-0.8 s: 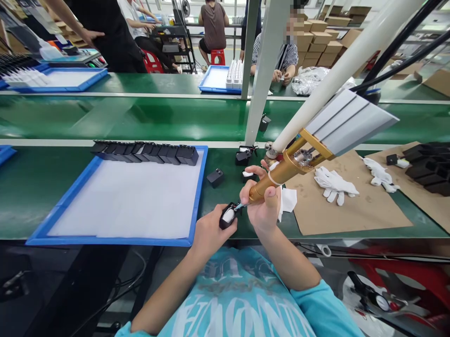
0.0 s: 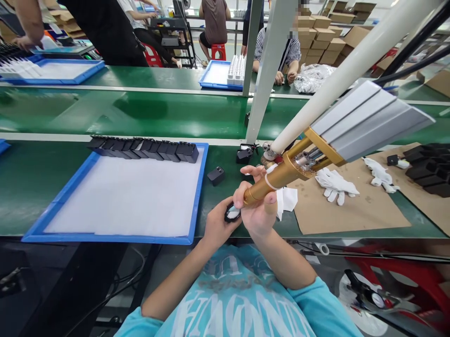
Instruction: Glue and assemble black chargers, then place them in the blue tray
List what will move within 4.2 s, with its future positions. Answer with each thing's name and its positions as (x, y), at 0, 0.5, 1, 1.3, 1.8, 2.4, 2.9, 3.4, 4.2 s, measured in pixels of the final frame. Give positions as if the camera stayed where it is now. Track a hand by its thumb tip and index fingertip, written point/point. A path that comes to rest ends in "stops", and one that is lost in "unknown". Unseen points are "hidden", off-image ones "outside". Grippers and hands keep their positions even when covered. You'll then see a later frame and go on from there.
gold and silver glue dispenser: (299, 164) (328, 168) (330, 171) (330, 171) (334, 174) (337, 176) (341, 180) (340, 179) (338, 168)
black charger: (233, 213) (230, 212) (230, 210) (232, 210) (233, 211) (231, 210) (239, 209) (238, 209) (218, 214)
left hand: (240, 214)/(237, 200) (237, 218)/(234, 194) (240, 211)/(232, 201) (237, 208)/(232, 194) (231, 210)/(236, 201) (234, 205)/(231, 206) (238, 211)/(238, 198) (237, 212)/(235, 201) (211, 199)/(221, 194)
right hand: (272, 191)/(257, 173) (313, 196)/(291, 176) (317, 197)/(296, 181) (318, 197)/(296, 184) (321, 199)/(301, 182) (321, 201)/(303, 182) (324, 201)/(304, 184) (323, 200)/(306, 182) (323, 197)/(305, 181)

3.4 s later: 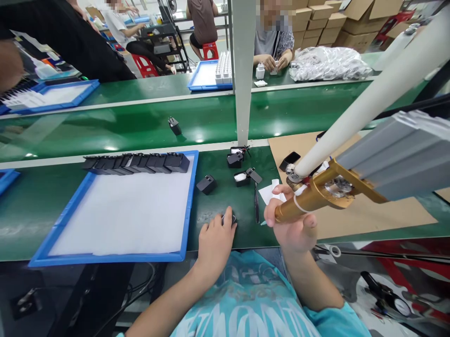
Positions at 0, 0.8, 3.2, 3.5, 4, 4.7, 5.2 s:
gold and silver glue dispenser: (330, 187) (328, 174) (325, 172) (326, 176) (316, 176) (288, 172) (290, 172)
black charger: (229, 220) (199, 233) hidden (88, 182) stops
black charger: (174, 126) (174, 126) hidden (165, 152) (225, 230) (227, 230) (223, 230)
left hand: (232, 222)/(230, 209) (193, 216)/(207, 209) unknown
right hand: (313, 214)/(293, 191) (312, 210)/(293, 189) (300, 196)/(286, 171) (301, 206)/(286, 181) (297, 216)/(283, 191) (268, 209)/(254, 188) (267, 209)/(254, 183)

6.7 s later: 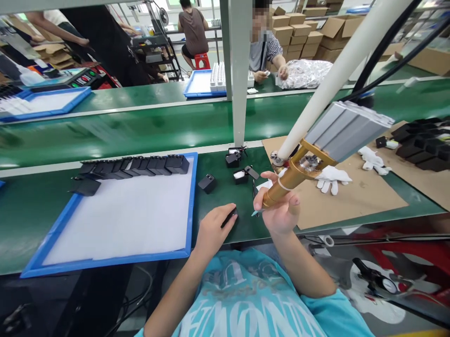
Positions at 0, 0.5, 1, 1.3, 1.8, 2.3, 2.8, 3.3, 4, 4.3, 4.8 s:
gold and silver glue dispenser: (304, 165) (305, 167) (306, 165) (308, 161) (309, 162) (311, 163) (312, 161) (313, 161) (317, 159) stops
black charger: (230, 216) (234, 213) (231, 220) (225, 223) (222, 215) (220, 211) (196, 226) (91, 219) hidden hidden (205, 214)
left hand: (234, 215)/(237, 205) (237, 215)/(241, 207) (222, 202)/(228, 202) (219, 204)/(228, 204) (215, 200)/(223, 199) (217, 203)/(227, 202) (198, 212)/(208, 207) (130, 203)/(133, 193) (132, 232)/(135, 206) (133, 229)/(135, 204) (218, 213)/(223, 203)
right hand: (297, 194)/(275, 182) (305, 196)/(284, 177) (301, 194)/(285, 176) (300, 192)/(283, 177) (300, 190)/(280, 176) (300, 191)/(279, 178) (299, 192)/(281, 175) (303, 191)/(285, 171) (301, 192)/(283, 170) (301, 192)/(283, 170) (305, 191)/(288, 171)

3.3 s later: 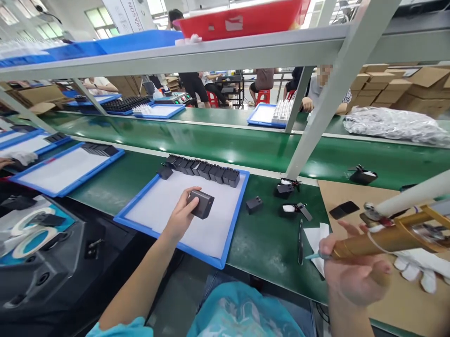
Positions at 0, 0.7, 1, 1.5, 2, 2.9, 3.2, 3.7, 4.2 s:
gold and silver glue dispenser: (415, 232) (428, 233) (427, 234) (423, 234) (418, 235) (425, 233) (426, 230) (420, 229) (416, 222)
black charger: (200, 203) (206, 213) (206, 212) (259, 235) (283, 244) (289, 244) (274, 245) (186, 178) hidden
left hand: (202, 198)/(202, 190) (212, 224)/(218, 204) (212, 222)/(218, 203) (259, 239)/(266, 230) (263, 244)/(275, 226) (255, 230)/(254, 200) (247, 239)/(245, 199) (197, 183)/(191, 167) (194, 158)/(188, 145)
right hand: (394, 264)/(363, 228) (393, 263)/(361, 225) (394, 264)/(362, 226) (398, 264)/(368, 229) (400, 266)/(367, 233) (402, 266)/(373, 231) (394, 260)/(370, 227) (391, 256)/(366, 223) (380, 243)/(359, 216)

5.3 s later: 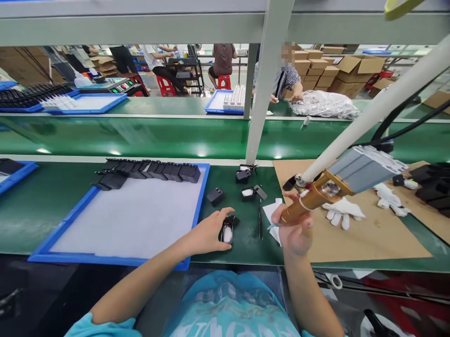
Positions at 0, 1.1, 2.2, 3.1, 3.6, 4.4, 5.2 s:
gold and silver glue dispenser: (325, 189) (293, 191) (281, 189) (268, 193) (278, 189) (313, 148) (310, 131)
black tweezers: (260, 221) (260, 221) (260, 221) (260, 221) (260, 221) (260, 221) (278, 248)
left hand: (229, 247)/(234, 211) (230, 238)/(228, 226) (233, 237)/(227, 227) (240, 235)/(235, 223) (238, 232)/(235, 217) (234, 231)/(231, 214) (231, 225)/(235, 211)
right hand: (310, 219)/(297, 198) (275, 214)/(263, 195) (269, 212)/(255, 202) (264, 218)/(246, 200) (276, 219)/(259, 195) (281, 185)/(296, 168) (267, 245)/(270, 238)

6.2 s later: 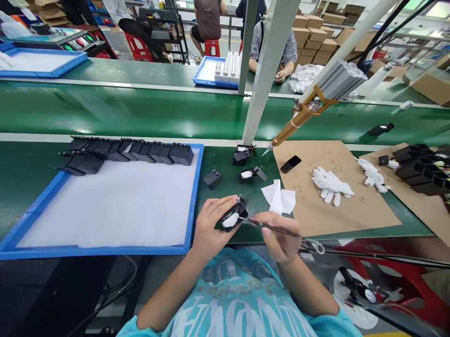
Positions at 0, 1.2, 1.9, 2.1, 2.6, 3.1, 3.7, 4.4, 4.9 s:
black charger: (233, 216) (233, 210) (239, 213) (239, 212) (240, 214) (225, 224) (142, 178) (95, 165) (95, 165)
black charger: (212, 178) (212, 178) (212, 178) (212, 178) (212, 178) (212, 178) (212, 178) (209, 177) (227, 204)
black tweezers: (271, 227) (279, 206) (279, 208) (279, 208) (279, 208) (278, 206) (276, 204) (255, 203) (260, 194)
left hand: (240, 218)/(240, 200) (230, 212)/(238, 202) (241, 209)/(241, 207) (242, 211)/(241, 204) (235, 201)/(234, 200) (218, 200)/(226, 206) (149, 177)/(144, 171) (207, 181)/(206, 164) (222, 214)/(227, 188)
right hand: (265, 229)/(271, 226) (270, 206)/(270, 202) (268, 207)/(270, 203) (269, 208)/(270, 204) (269, 207)/(270, 202) (269, 206)/(268, 200) (267, 205)/(267, 199) (260, 203)/(253, 193) (228, 215)/(224, 201)

